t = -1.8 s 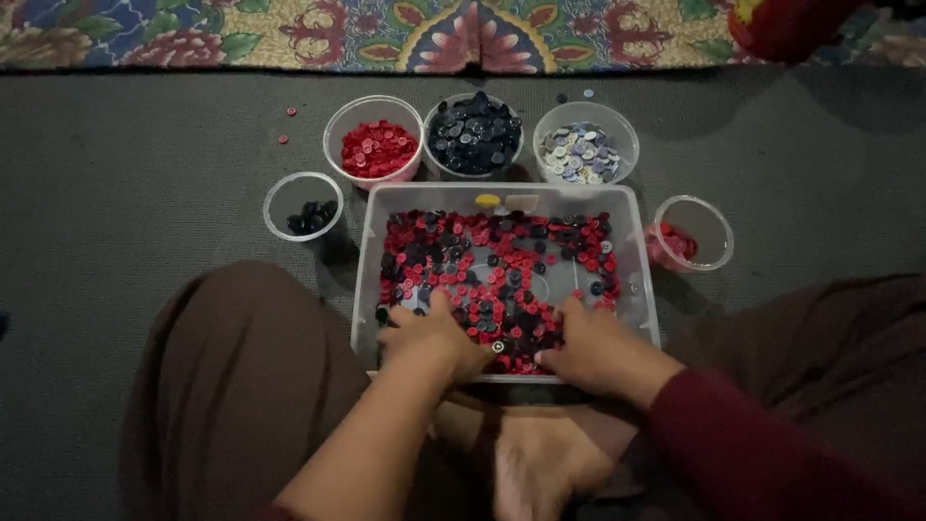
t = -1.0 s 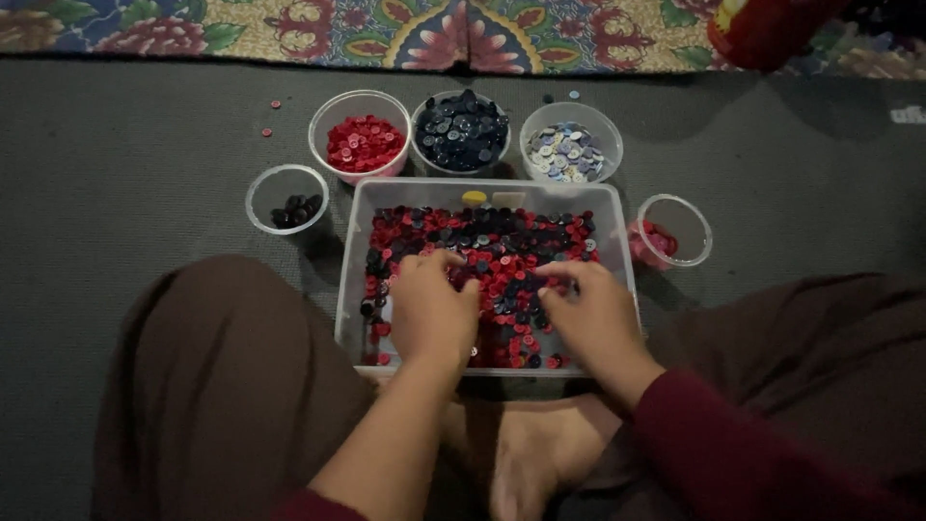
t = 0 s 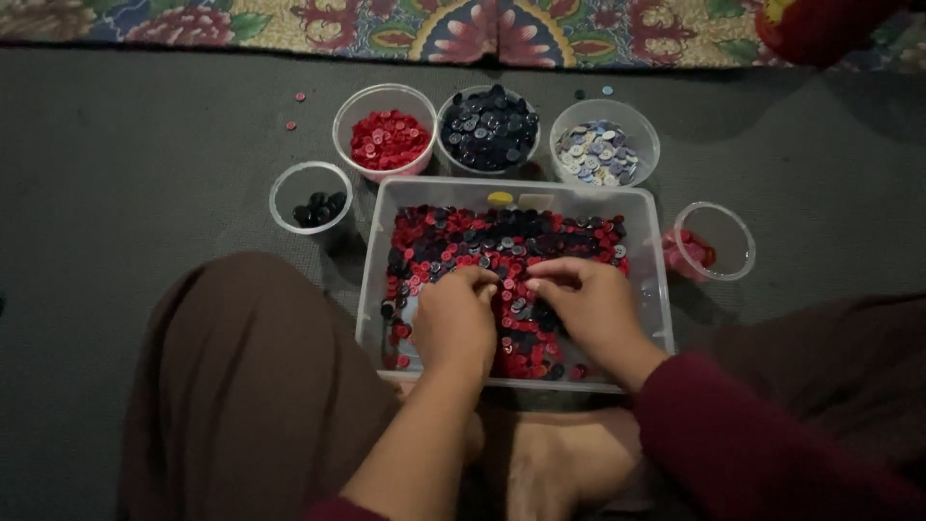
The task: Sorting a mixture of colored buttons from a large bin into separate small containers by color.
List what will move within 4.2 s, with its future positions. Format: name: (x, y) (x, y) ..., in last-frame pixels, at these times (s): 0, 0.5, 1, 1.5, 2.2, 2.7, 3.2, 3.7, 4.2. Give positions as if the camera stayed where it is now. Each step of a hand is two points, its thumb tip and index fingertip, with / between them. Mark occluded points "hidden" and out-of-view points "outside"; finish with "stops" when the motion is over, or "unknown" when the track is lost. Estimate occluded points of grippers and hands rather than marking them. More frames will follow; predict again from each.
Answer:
small red button: (496, 279) (485, 265) (404, 121) hidden hidden hidden hidden hidden hidden
small red button: (530, 276) (535, 285) (525, 283) (442, 126) hidden hidden hidden hidden hidden
left hand: (490, 291)/(498, 287) (488, 275)/(481, 262) (408, 128)/(394, 115) (435, 261)/(435, 253) (481, 320)/(479, 312) (456, 282)/(447, 264) (517, 306)/(513, 286) (489, 303)/(513, 302) (512, 310)/(502, 303)
right hand: (534, 292)/(528, 275) (529, 300)/(538, 272) (521, 297)/(522, 275) (442, 126)/(459, 104) (549, 331)/(547, 316) (573, 306)/(566, 280) (567, 316)/(561, 295) (532, 321)/(529, 299) (557, 297)/(554, 284)

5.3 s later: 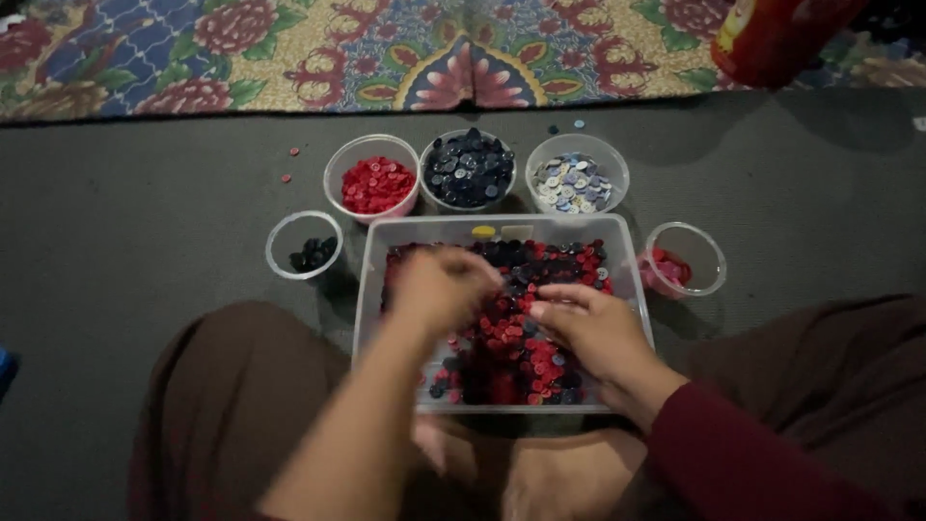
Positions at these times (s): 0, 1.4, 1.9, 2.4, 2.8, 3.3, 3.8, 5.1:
left hand: (485, 272)/(489, 275) (461, 301)/(457, 296) (470, 293)/(467, 284) (460, 286)/(453, 281) (460, 299)/(451, 302) (478, 284)/(472, 287) (461, 210)/(444, 212) (480, 289)/(472, 272)
right hand: (533, 316)/(541, 289) (544, 319)/(531, 298) (551, 321)/(538, 307) (508, 312)/(503, 299) (518, 319)/(520, 302) (536, 309)/(527, 295) (536, 302)/(535, 289) (521, 294)/(512, 282)

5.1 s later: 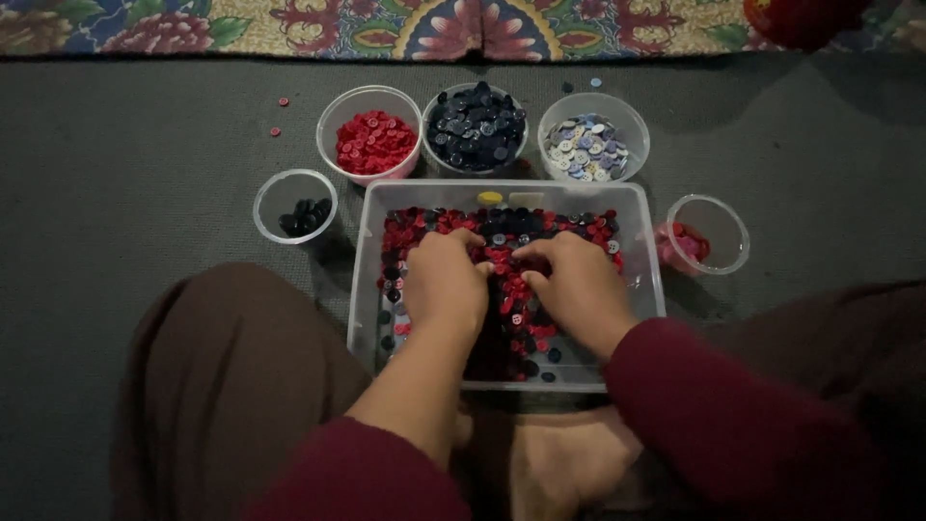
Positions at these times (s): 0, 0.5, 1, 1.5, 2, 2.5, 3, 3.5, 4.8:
dark navy button: hidden hidden (475, 254) (460, 272) (483, 167) hidden hidden hidden hidden
small pale button: hidden hidden hidden hidden hidden (576, 279) (549, 183) hidden hidden
left hand: (486, 271)/(478, 252) (488, 282)/(479, 274) (482, 261)/(472, 261) (457, 283)/(456, 278) (485, 177)/(473, 175) (462, 240)/(449, 231) (450, 289)/(448, 279) (461, 261)/(449, 244) (475, 276)/(471, 267)
right hand: (529, 277)/(520, 264) (531, 300)/(533, 291) (524, 285)/(522, 271) (521, 297)/(519, 285) (546, 306)/(544, 283) (561, 312)/(560, 295) (551, 204)/(539, 178) (547, 299)/(534, 280) (509, 256)/(514, 236)

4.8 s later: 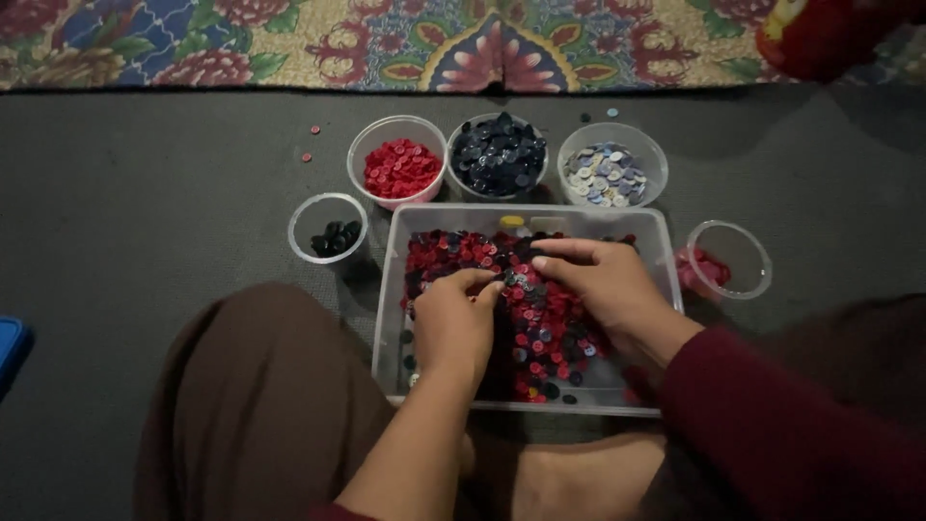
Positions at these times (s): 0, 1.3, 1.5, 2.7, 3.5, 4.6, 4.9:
blue-gray button: (535, 253) (546, 161) (526, 180) (526, 180) (526, 180) hidden hidden
left hand: (496, 289)/(491, 281) (497, 295)/(480, 285) (501, 308)/(485, 294) (488, 261)/(471, 233) (489, 262)/(479, 249) (446, 192)/(437, 194) (441, 177)/(402, 159)
right hand: (529, 269)/(534, 251) (535, 166)/(539, 158) (567, 249)/(556, 232) (573, 278)/(572, 238) (580, 302)/(569, 287) (508, 279)/(502, 269) (510, 276)/(509, 261)

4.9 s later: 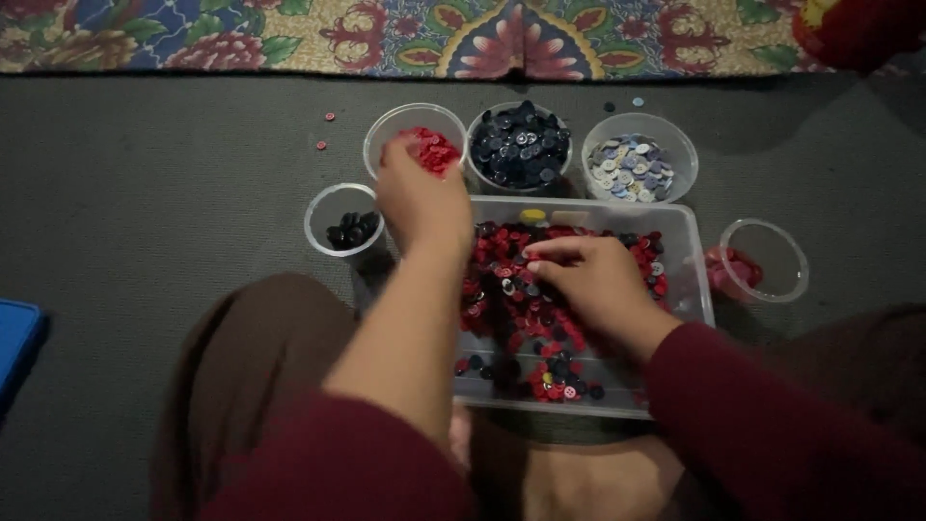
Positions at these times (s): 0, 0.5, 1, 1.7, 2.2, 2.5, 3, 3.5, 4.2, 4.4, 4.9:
small red button: (528, 260) (470, 152) hidden hidden hidden hidden hidden hidden hidden hidden hidden
small red button: hidden hidden hidden hidden (515, 253) (515, 257) (434, 144) hidden hidden hidden hidden
left hand: (457, 168)/(417, 148) (497, 298)/(480, 281) (482, 307)/(484, 297) (511, 282)/(504, 267) (511, 268)/(513, 259) (510, 270)/(510, 262) (450, 155)/(429, 146) (538, 275)/(535, 267) (535, 303)/(529, 295) (469, 190)/(455, 192) (515, 276)/(510, 268)
right hand: (528, 274)/(527, 258) (456, 154)/(464, 152) (570, 295)/(552, 285) (550, 275)/(548, 247) (563, 272)/(557, 255) (564, 271)/(564, 251) (562, 287)/(565, 274) (563, 274)/(561, 259) (573, 291)/(566, 282) (601, 294)/(585, 281) (560, 281)/(549, 255)

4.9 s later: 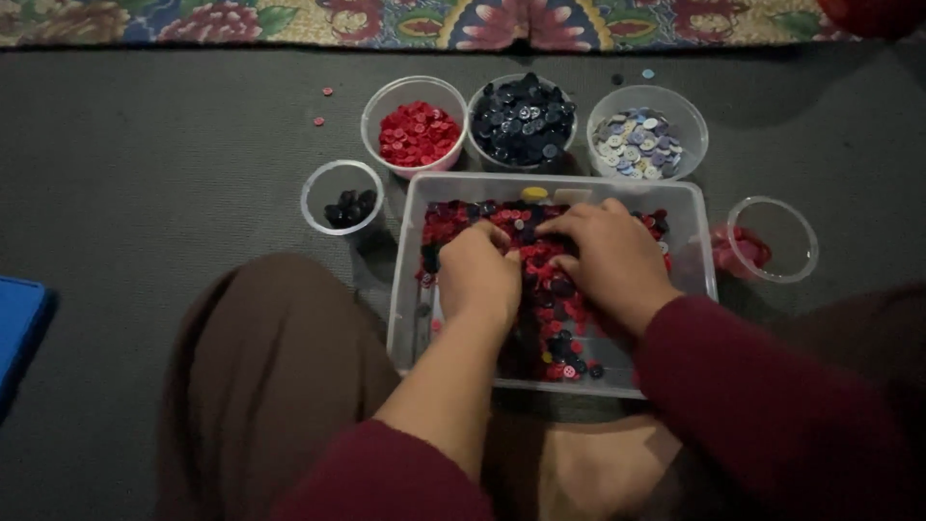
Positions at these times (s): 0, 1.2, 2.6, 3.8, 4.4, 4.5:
dark gray button: hidden (449, 99) (431, 132) stops
left hand: (512, 259)/(507, 251) (490, 279)/(492, 276) (494, 241)/(474, 200) (510, 247)/(514, 247) (498, 165)/(492, 166) (493, 198)/(495, 203)
right hand: (559, 264)/(547, 237) (439, 95)/(458, 90) (608, 249)/(597, 207) (568, 251)/(568, 241) (580, 142)/(568, 127) (587, 167)/(581, 156)

